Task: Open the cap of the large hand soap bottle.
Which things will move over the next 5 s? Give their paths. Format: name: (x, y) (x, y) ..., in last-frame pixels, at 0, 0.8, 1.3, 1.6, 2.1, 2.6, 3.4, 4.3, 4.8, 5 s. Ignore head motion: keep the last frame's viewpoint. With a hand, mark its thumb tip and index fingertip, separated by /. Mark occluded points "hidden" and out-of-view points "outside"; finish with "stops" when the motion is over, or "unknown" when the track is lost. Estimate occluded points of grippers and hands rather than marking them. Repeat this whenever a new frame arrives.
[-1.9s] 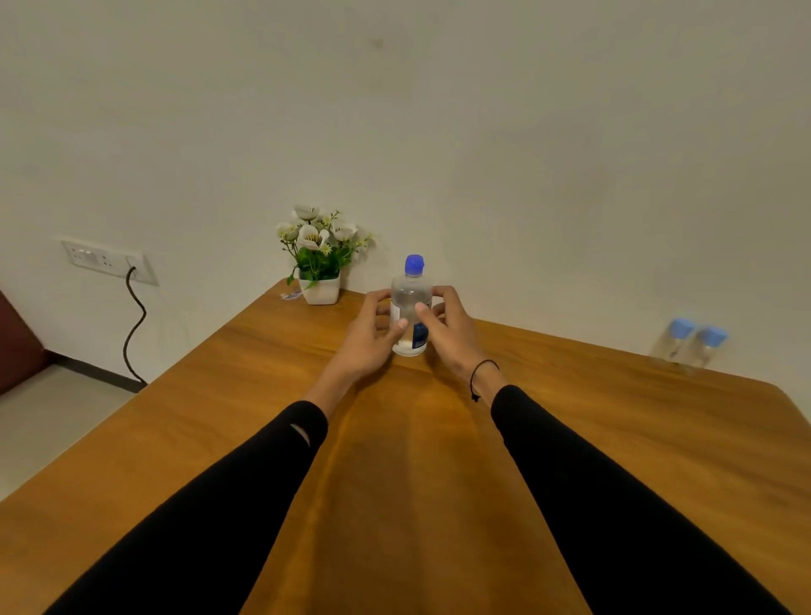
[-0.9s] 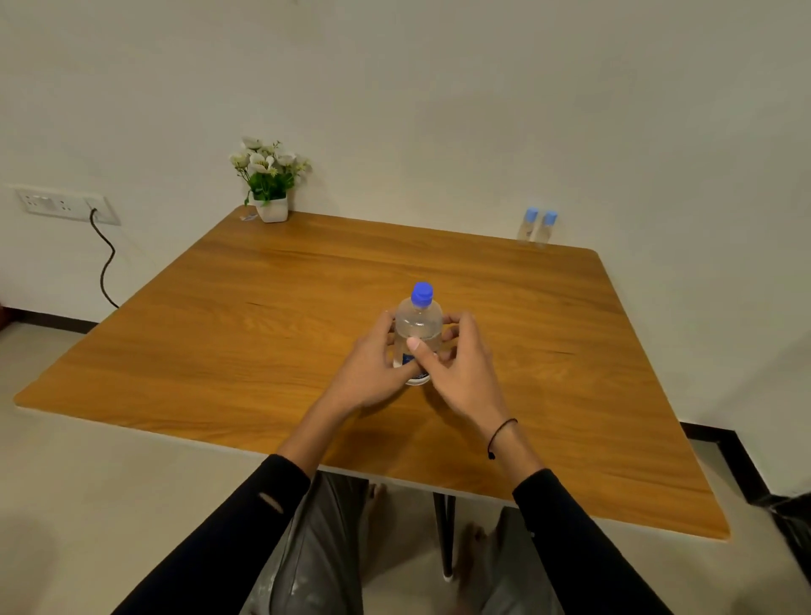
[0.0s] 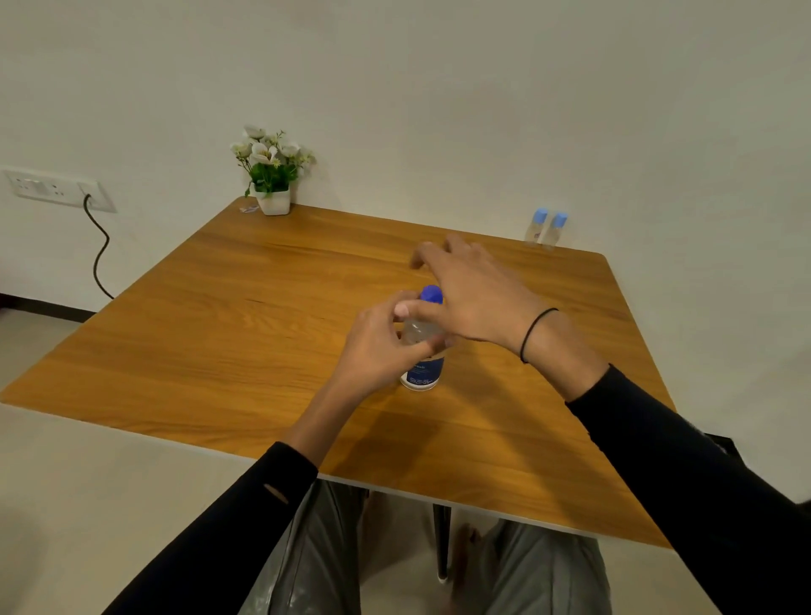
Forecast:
dark blue bottle cap: (431, 294) (433, 296) (432, 294) (430, 300) (429, 294) hidden hidden hidden (429, 293) (452, 267)
right hand: (399, 309)/(413, 271) (400, 313)/(416, 273) (402, 287)/(426, 271) (403, 307)/(407, 274) (401, 290)/(420, 264) (416, 294)/(424, 283) (420, 306)/(423, 281) (419, 303)/(413, 274) (429, 299)/(422, 283) (454, 274)/(434, 255)

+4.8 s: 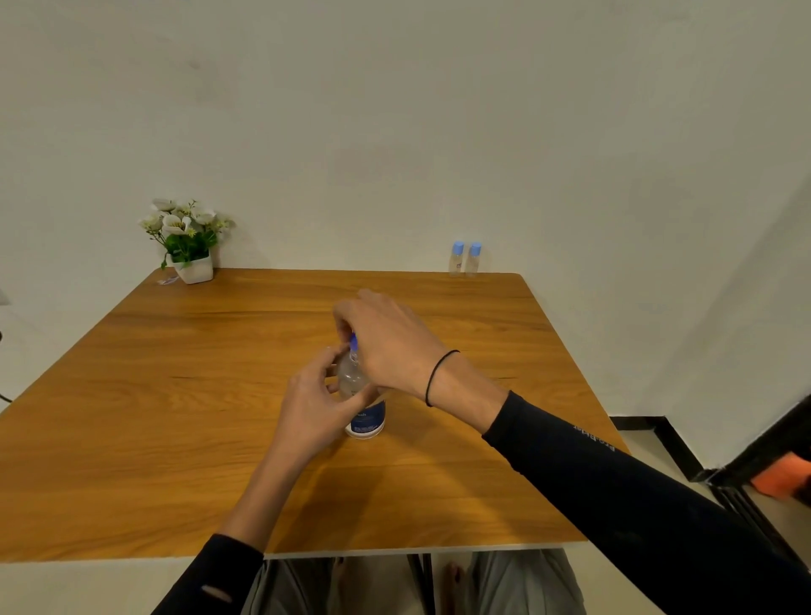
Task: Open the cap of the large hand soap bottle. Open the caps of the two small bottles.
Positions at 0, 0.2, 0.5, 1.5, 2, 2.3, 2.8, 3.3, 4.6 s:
dark blue bottle cap: (356, 342) (376, 314) (413, 347) (418, 364) stops
small clear bottle: (455, 262) (455, 262) (455, 262) (455, 262) (455, 262) (454, 260) (446, 281) (333, 315) (309, 478)
small clear bottle: (471, 264) (471, 264) (471, 264) (471, 264) (471, 264) (470, 261) (458, 280) (432, 325) (411, 421)
small light blue cap: (457, 247) (457, 247) (457, 247) (457, 247) (457, 247) (455, 245) (447, 265) (329, 290) (308, 461)
small light blue cap: (475, 250) (475, 250) (475, 250) (475, 250) (475, 250) (472, 247) (459, 264) (435, 300) (415, 398)
left hand: (385, 385)/(360, 344) (386, 385)/(362, 340) (339, 353)/(335, 327) (384, 295)/(377, 291) (460, 256)/(435, 264) (464, 258)/(446, 263) (449, 287)/(440, 280) (339, 321)/(332, 308) (316, 493)/(305, 479)
right hand: (355, 349)/(346, 335) (377, 320)/(355, 306) (412, 350)/(416, 345) (459, 293)/(469, 292) (466, 266)/(484, 262) (465, 264)/(480, 258) (449, 285)/(462, 277) (426, 329)/(436, 312) (282, 462)/(312, 449)

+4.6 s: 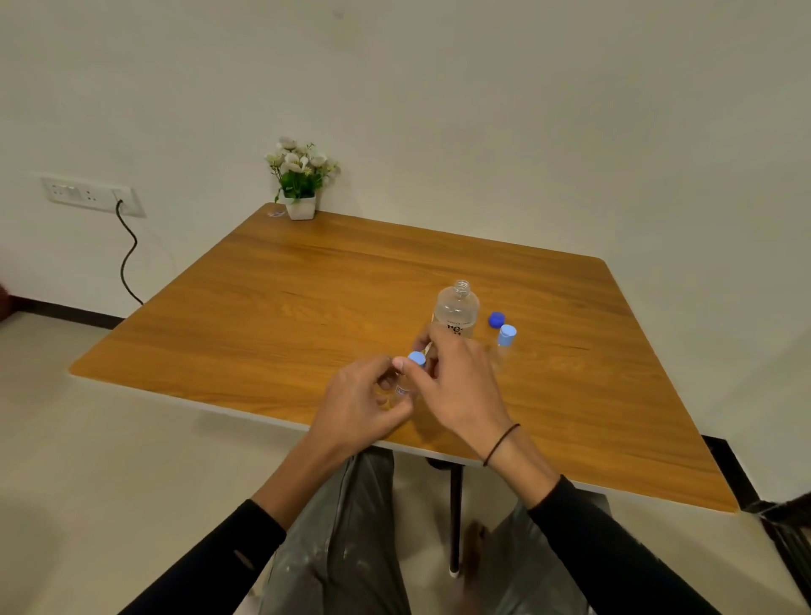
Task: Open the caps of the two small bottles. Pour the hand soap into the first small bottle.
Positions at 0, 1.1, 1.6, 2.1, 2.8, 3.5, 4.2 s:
large clear bottle with blue label: (454, 322) (454, 322) (454, 322) (454, 322) (454, 322) (423, 336) (422, 321)
small clear bottle: (404, 382) (405, 403) (411, 406) (410, 389) (401, 367) (374, 343) (363, 347)
small light blue cap: (416, 360) (424, 380) (430, 384) (518, 366) (511, 373) (503, 380) (503, 380)
left hand: (409, 394)/(400, 383) (412, 407)/(413, 383) (419, 410)/(423, 392) (416, 400)/(417, 377) (409, 380)/(405, 358) (380, 355)/(378, 317) (366, 358)/(367, 326)
right hand: (392, 357)/(416, 353) (431, 385)/(413, 380) (422, 379)/(427, 378) (519, 367)/(522, 368) (453, 350)/(483, 319) (406, 343)/(426, 289) (427, 337)/(402, 293)

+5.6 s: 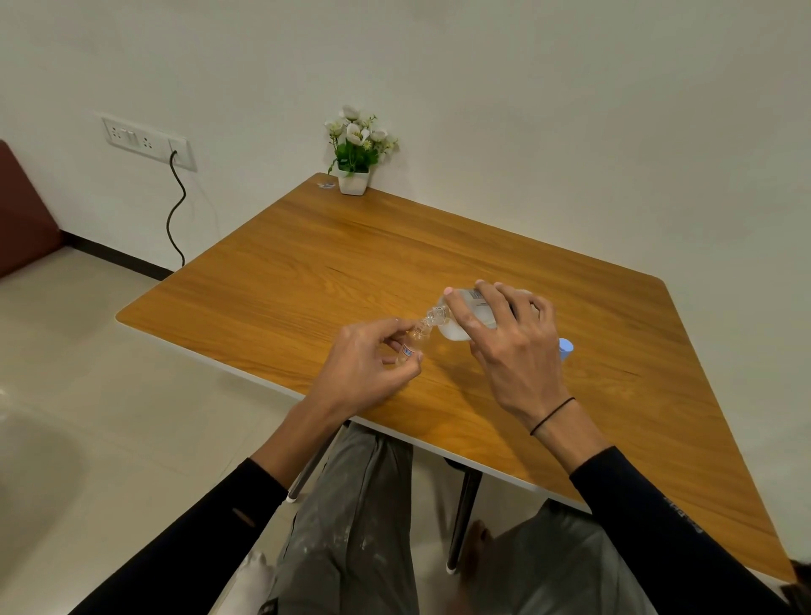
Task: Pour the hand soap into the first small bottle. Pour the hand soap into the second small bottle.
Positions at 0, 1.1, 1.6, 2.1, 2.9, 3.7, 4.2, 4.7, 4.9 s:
large clear bottle with blue label: (479, 314) (481, 311) (480, 310) (479, 311) (464, 326) (452, 279) (465, 260) (561, 243) (597, 268)
small clear bottle: (411, 344) (410, 343) (409, 343) (409, 342) (411, 329) (426, 350) stops
left hand: (414, 352)/(418, 318) (414, 350)/(415, 318) (413, 351)/(413, 318) (412, 352)/(415, 318) (416, 340)/(418, 307) (430, 361)/(432, 332) (438, 363)/(422, 316) (517, 397)/(514, 380) (526, 387)/(520, 370)
right hand: (480, 322)/(460, 285) (481, 321)/(458, 281) (479, 317)/(457, 280) (477, 318)/(456, 282) (452, 338)/(466, 280) (429, 280)/(469, 243) (442, 260)/(486, 227) (536, 241)/(589, 208) (570, 267)/(624, 237)

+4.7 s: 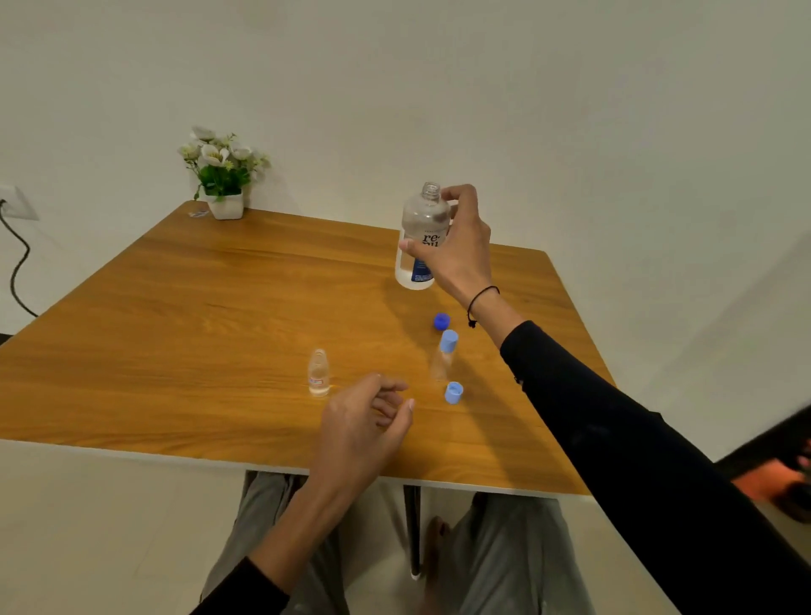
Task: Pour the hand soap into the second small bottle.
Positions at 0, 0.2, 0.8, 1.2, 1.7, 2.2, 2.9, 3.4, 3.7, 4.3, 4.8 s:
large clear bottle with blue label: (422, 240) (464, 257) (498, 297) (502, 294) (502, 294) (502, 294) (502, 294) (502, 294) (502, 294) (500, 304) (502, 317)
small clear bottle: (442, 361) (442, 361) (442, 361) (443, 358) (444, 357) (444, 359) (445, 352) (442, 346) (437, 337) (435, 319) (451, 324)
small light blue cap: (449, 340) (449, 340) (449, 340) (450, 338) (453, 336) (453, 337) (479, 325) (476, 359) stops
left hand: (410, 402)/(405, 385) (419, 389)/(412, 372) (455, 363)/(440, 328) (453, 359)/(448, 347) (450, 363)/(448, 358) (444, 365)/(446, 366) (452, 366)/(449, 355) (452, 357)/(445, 344) (446, 346)/(439, 334) (442, 327)/(435, 303) (458, 332)/(453, 305)
right hand: (401, 241)/(443, 201) (443, 260)/(483, 224) (477, 298)/(518, 267) (487, 308)/(509, 301) (445, 345)/(449, 336) (431, 336)/(457, 330) (478, 330)/(479, 325) (473, 364)/(480, 361) (487, 337)/(522, 314) (473, 309)/(504, 276) (485, 341)/(502, 286)

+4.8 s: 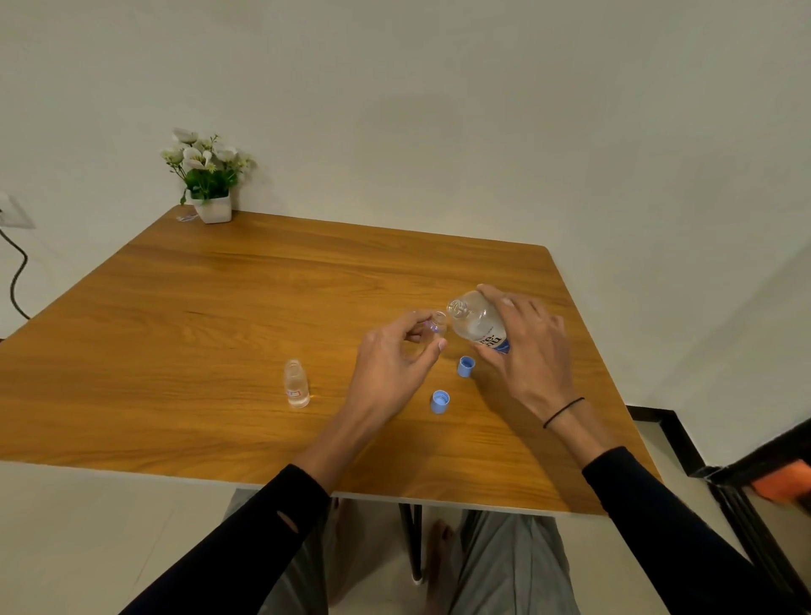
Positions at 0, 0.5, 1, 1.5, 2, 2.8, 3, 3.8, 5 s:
large clear bottle with blue label: (485, 323) (484, 324) (487, 325) (489, 324) (492, 322) (493, 322) (493, 321) (491, 321) (505, 330)
small clear bottle: (431, 331) (429, 336) (428, 339) (428, 342) (428, 344) stops
left hand: (440, 339)/(435, 310) (439, 346)/(436, 317) (438, 350)/(436, 320) (440, 351)/(436, 325) (442, 351)/(436, 323) (443, 351)/(437, 322) (442, 351)/(437, 323) (444, 352)/(439, 324) (431, 351)/(430, 328)
right hand: (472, 346)/(489, 288) (477, 346)/(486, 290) (488, 348)/(486, 291) (490, 347)/(484, 290) (493, 347)/(485, 290) (495, 345)/(486, 289) (495, 345)/(486, 289) (497, 345)/(487, 290) (476, 331)/(518, 296)

